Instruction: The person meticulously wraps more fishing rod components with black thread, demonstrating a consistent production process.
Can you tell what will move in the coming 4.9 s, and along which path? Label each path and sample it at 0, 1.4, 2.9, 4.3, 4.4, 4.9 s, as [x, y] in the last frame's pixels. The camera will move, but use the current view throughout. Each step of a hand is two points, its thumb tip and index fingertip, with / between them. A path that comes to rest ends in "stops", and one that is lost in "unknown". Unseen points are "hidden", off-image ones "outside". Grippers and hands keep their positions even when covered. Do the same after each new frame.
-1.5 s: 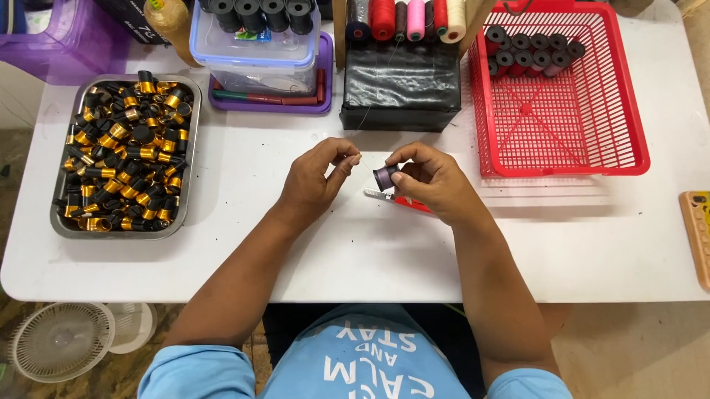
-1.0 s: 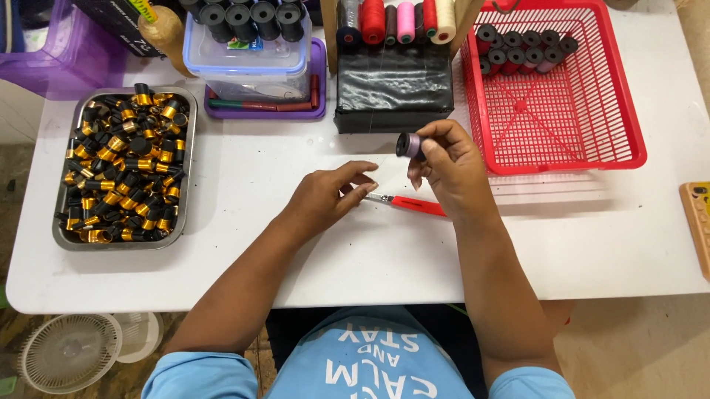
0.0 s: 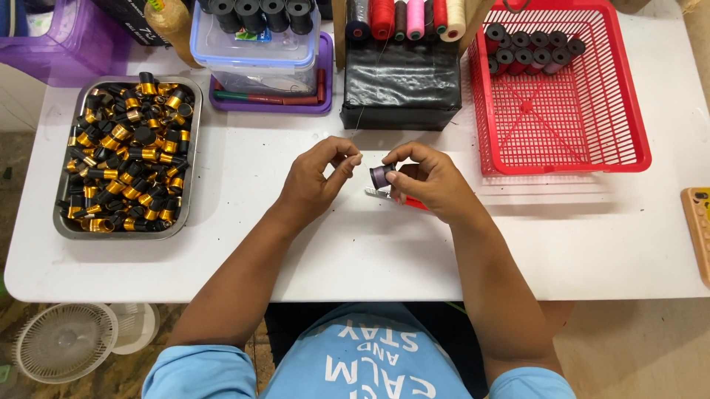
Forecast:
left hand: [356, 158]/[357, 158] [362, 158]/[365, 158] [367, 169]/[369, 165] [364, 166]/[365, 166] [365, 165]/[365, 164] [359, 156]/[356, 157]

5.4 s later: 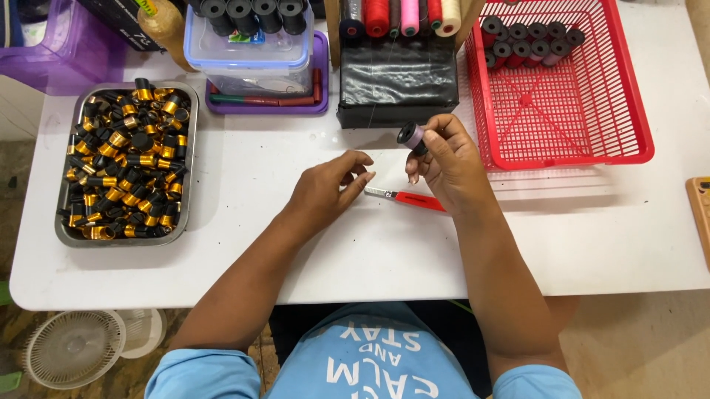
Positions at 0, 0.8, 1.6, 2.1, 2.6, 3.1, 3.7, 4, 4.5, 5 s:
black rod cap with purple thread band: [413, 137] [404, 142] [409, 152] [411, 154] [410, 154] [407, 152] [426, 133] [428, 129] [416, 136] [389, 153]
left hand: [367, 177]/[367, 164] [386, 196]/[390, 149] [393, 207]/[398, 157] [393, 209]/[399, 159] [393, 209]/[398, 160] [390, 205]/[396, 154] [381, 192]/[388, 182] [379, 187]/[384, 185] [380, 189]/[387, 186] [360, 169]/[366, 172]
right hand: [426, 133]/[426, 129] [396, 154]/[397, 130] [404, 162]/[401, 141] [408, 160]/[403, 144] [407, 160]/[401, 145] [407, 168]/[400, 118] [434, 142]/[433, 128] [446, 130]/[435, 124] [427, 133]/[424, 125] [395, 163]/[394, 145]

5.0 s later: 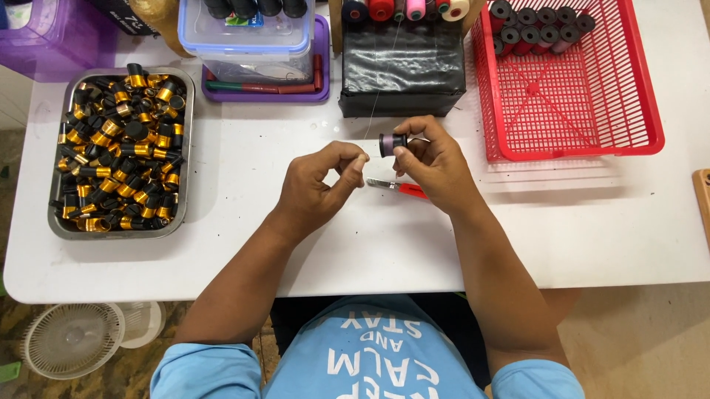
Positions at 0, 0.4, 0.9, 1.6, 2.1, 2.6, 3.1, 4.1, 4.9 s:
black rod cap with purple thread band: [393, 144] [380, 157] [376, 159] [373, 162] [384, 159] [387, 168] [384, 167] [379, 168] [372, 176]
left hand: [363, 161]/[369, 164] [347, 145]/[351, 153] [348, 145]/[354, 153] [344, 139]/[353, 145] [348, 143]/[357, 150] [350, 144]/[361, 155] [347, 143]/[357, 154] [340, 140]/[352, 149] [341, 136]/[346, 142]
right hand: [398, 154]/[397, 136] [390, 160]/[386, 145] [381, 172]/[378, 152] [374, 174]/[374, 150] [380, 170]/[375, 148] [385, 165]/[374, 155] [380, 177]/[375, 159] [389, 175]/[368, 133] [383, 183]/[375, 163]

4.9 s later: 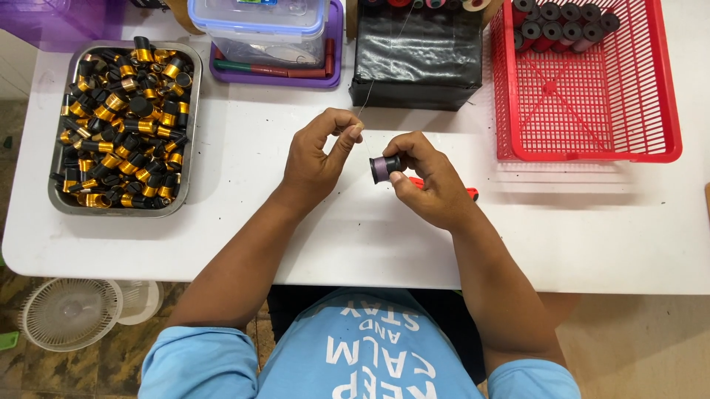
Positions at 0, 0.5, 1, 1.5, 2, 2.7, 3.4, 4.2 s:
black rod cap with purple thread band: [385, 167] [426, 145] [478, 107] [430, 125] [392, 161] [430, 148] [429, 119] [387, 159]
left hand: [357, 124]/[361, 131] [376, 144]/[378, 146] [398, 184]/[404, 177] [390, 164]/[393, 160] [352, 119]/[353, 124] [359, 124]/[360, 129] [388, 174]/[393, 168] [355, 133]/[358, 135]
right hand: [396, 175]/[389, 155] [435, 157]/[439, 131] [500, 105]/[491, 99] [440, 124]/[445, 115] [398, 166]/[394, 144] [445, 155]/[436, 126] [443, 122]/[444, 106] [399, 169]/[392, 146]

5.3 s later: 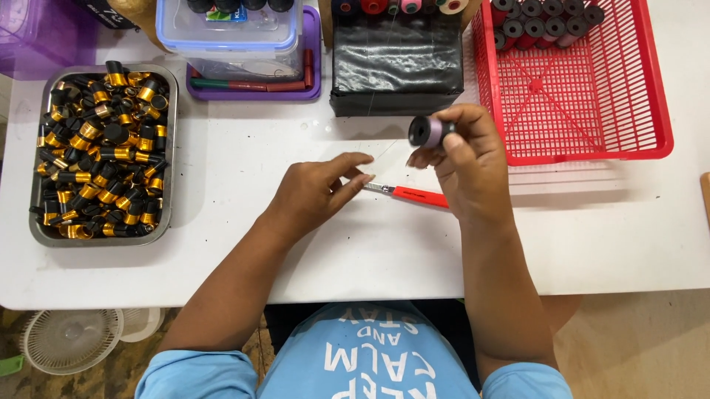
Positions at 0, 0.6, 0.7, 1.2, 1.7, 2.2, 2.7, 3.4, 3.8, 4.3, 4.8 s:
black rod cap with purple thread band: [430, 132] [423, 120] [417, 123] [379, 160] [375, 170] [397, 167] [422, 129] [379, 167] [379, 163] [377, 174] [420, 153]
left hand: [362, 177]/[367, 161] [375, 186]/[380, 183] [373, 182]/[376, 180] [350, 155]/[349, 158] [343, 143]/[344, 146] [357, 158]/[354, 158] [375, 186]/[379, 180] [354, 156]/[354, 156] [349, 153]/[349, 152] [350, 150]/[351, 150] [368, 175]/[371, 153]
right hand: [448, 140]/[444, 118] [438, 122]/[438, 108] [429, 129]/[430, 111] [387, 167]/[384, 148] [381, 177]/[378, 156] [405, 169]/[406, 148] [435, 129]/[435, 117] [387, 175]/[384, 151] [388, 166]/[384, 150] [385, 179]/[381, 160] [434, 153]/[428, 134]

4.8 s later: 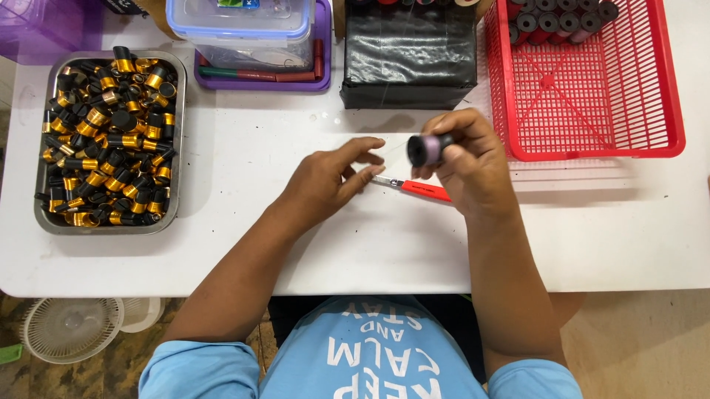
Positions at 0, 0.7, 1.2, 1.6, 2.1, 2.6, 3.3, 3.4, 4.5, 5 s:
black rod cap with purple thread band: [429, 149] [433, 125] [391, 156] [390, 154] [383, 162] [382, 170] [433, 128] [431, 127] [385, 165] [391, 168]
left hand: [375, 170]/[379, 147] [389, 188]/[393, 184] [360, 154]/[360, 155] [358, 150]/[356, 152] [352, 140]/[354, 141] [356, 143]/[357, 144] [381, 185]/[386, 175] [386, 185]/[390, 179] [359, 146]/[360, 146] [362, 147]/[361, 148]
right hand: [444, 149]/[437, 130] [445, 124]/[448, 110] [399, 164]/[398, 144] [395, 158]/[395, 142] [388, 169]/[387, 149] [389, 179]/[386, 155] [452, 125]/[450, 113] [447, 124]/[446, 114] [389, 173]/[387, 149] [399, 172]/[398, 150]

